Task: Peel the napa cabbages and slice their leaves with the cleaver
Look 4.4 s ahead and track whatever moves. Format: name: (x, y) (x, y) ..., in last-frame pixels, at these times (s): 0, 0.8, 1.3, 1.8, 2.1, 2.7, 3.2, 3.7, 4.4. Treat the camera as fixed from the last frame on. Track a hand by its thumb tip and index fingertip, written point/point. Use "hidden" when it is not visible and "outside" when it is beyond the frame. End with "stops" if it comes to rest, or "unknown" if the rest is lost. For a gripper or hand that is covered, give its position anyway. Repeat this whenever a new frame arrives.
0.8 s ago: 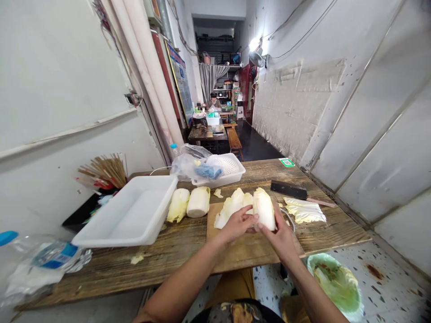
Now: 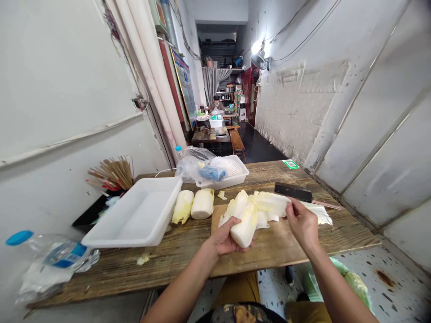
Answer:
napa cabbage head: (245, 226) (240, 223) (251, 225) (247, 228) (241, 233) (232, 222) (230, 217) (231, 218) (229, 226)
thin cabbage leaf: hidden hidden hidden (259, 221) (275, 203) (270, 194) (254, 188) stops
left hand: (240, 220)/(251, 227) (238, 225)/(242, 219) (244, 229)/(250, 219) (247, 229)/(249, 220) (235, 231)/(245, 230) (224, 221)/(238, 222) (227, 220)/(237, 208) (228, 218)/(237, 214) (227, 234)/(235, 226)
right hand: (288, 204)/(285, 199) (257, 236)/(256, 217) (265, 245)/(260, 219) (272, 235)/(262, 217) (283, 201)/(281, 201) (276, 198)/(270, 191) (239, 222)/(237, 201) (243, 230)/(235, 215) (256, 217)/(251, 208)

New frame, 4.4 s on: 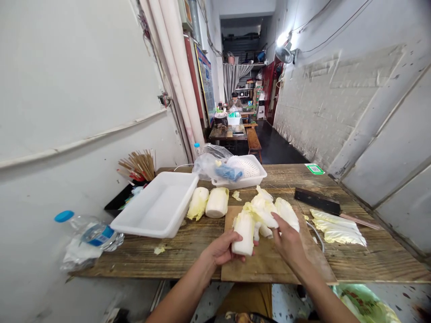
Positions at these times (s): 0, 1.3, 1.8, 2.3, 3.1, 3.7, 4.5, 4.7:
napa cabbage head: (244, 232) (197, 229) stops
black cleaver: (318, 201) (318, 201) (318, 201) (338, 192) (271, 227) (262, 229) (262, 230) hidden
yellow-edged cabbage leaf: (264, 210) (254, 215) (263, 201) (262, 212) (259, 234) (259, 240) (260, 240) (258, 238)
left hand: (242, 241)/(250, 232) (243, 236)/(240, 214) (269, 224)/(268, 203) unknown
right hand: (274, 226)/(269, 215) (325, 216)/(322, 206) (343, 214)/(338, 209) (347, 213)/(350, 213) (294, 249)/(297, 255) (283, 247)/(287, 252) (282, 244)/(287, 250) unknown

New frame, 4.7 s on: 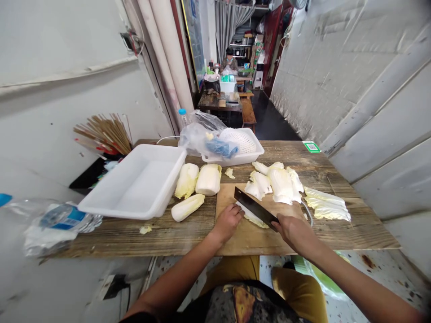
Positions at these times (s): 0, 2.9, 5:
yellow-edged cabbage leaf: (253, 216) (228, 187) (228, 187)
yellow-tipped cabbage leaf: (259, 185) (275, 207) (242, 189)
left hand: (243, 215)/(245, 213) (265, 199)/(260, 200) (256, 184)/(251, 185)

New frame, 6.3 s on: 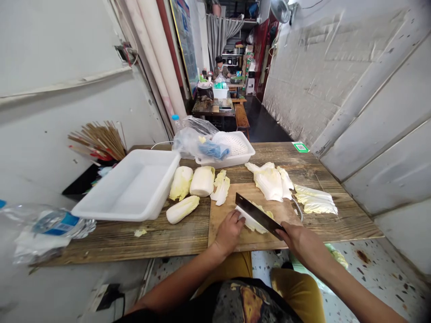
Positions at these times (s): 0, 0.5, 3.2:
left hand: (242, 223)/(247, 222) (240, 223)/(246, 220) (228, 204)/(225, 195)

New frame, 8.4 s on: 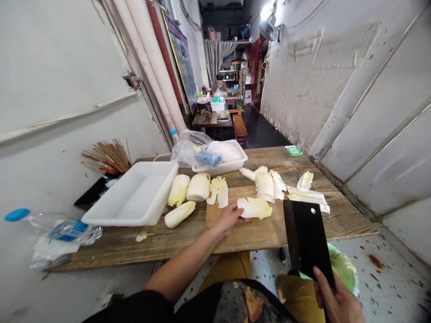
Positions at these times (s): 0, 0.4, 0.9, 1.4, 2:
black cleaver: hidden (262, 216) (251, 210) (253, 210) (254, 213)
yellow-tipped cabbage leaf: (255, 208) (249, 218) (251, 218) (252, 220) (253, 224)
left hand: (241, 206)/(244, 203) (235, 226)/(236, 215) (238, 224)/(241, 220) stops

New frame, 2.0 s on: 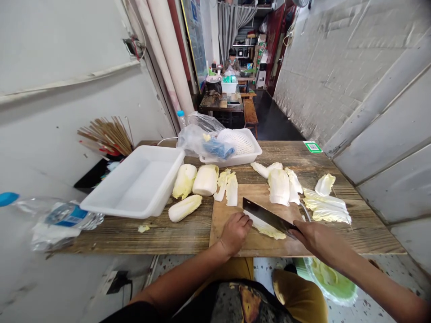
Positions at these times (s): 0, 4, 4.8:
yellow-tipped cabbage leaf: (265, 228) (331, 183) (337, 189)
left hand: (249, 225)/(252, 221) (327, 187)/(320, 183) (284, 183)/(275, 172)

